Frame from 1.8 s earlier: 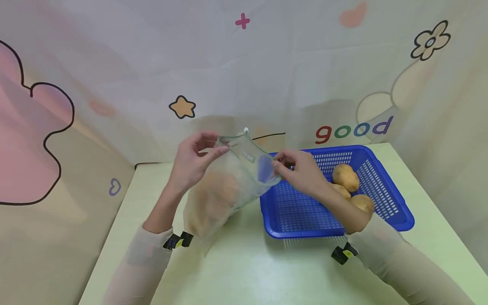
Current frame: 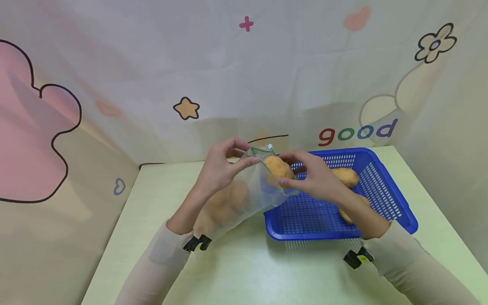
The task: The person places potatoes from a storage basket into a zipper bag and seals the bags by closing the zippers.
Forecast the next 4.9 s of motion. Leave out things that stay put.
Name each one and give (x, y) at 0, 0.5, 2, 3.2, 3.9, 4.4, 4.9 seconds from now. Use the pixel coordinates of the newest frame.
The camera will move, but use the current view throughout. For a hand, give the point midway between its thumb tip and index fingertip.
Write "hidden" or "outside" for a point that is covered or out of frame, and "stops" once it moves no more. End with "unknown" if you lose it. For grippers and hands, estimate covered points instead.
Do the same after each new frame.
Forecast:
plump yellow potato: (278, 170) (267, 178) (245, 208) (243, 210) stops
round yellow-brown potato: (355, 208) (355, 208) (309, 174) (263, 189) (266, 193) stops
oblong yellow potato: (344, 178) (344, 178) hidden hidden (339, 177) (331, 173) (280, 169)
right hand: (278, 168) (277, 173) (309, 172) (305, 160) (333, 174) (325, 168) (281, 169)

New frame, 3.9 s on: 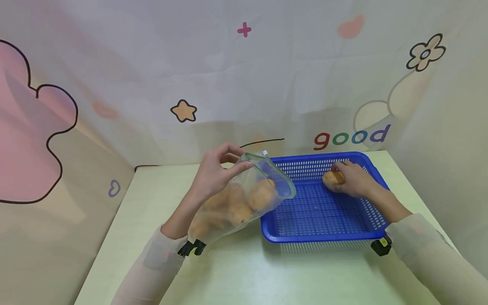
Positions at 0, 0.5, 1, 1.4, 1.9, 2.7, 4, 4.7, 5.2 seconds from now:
translucent zipper bag with green seal: (240, 196) (239, 197) (239, 198) (235, 198) (236, 196) (234, 180) (233, 183) (222, 170) (219, 175)
oblong yellow potato: (334, 180) (326, 176) (276, 171) (264, 174) hidden hidden hidden hidden hidden
left hand: (251, 160) (251, 161) (253, 162) (250, 161) (245, 159) (205, 138) (234, 123) (174, 135) (183, 142)
right hand: (328, 177) (320, 171) (276, 171) (266, 171) (287, 183) (265, 139) (246, 189) (274, 133) (189, 140)

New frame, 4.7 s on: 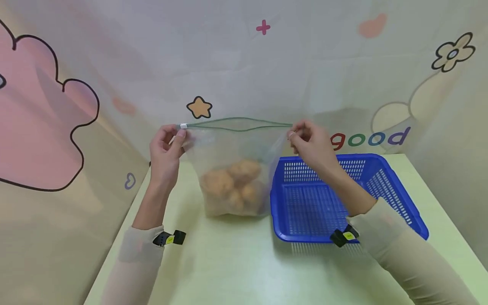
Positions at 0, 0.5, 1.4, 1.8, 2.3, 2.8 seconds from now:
translucent zipper bag with green seal: (236, 168) (234, 172) (220, 173) stops
left hand: (190, 132) (199, 138) (171, 144) (170, 142) (208, 173) (211, 170)
right hand: (290, 132) (206, 136) (258, 136) (270, 137) (257, 164) (241, 170)

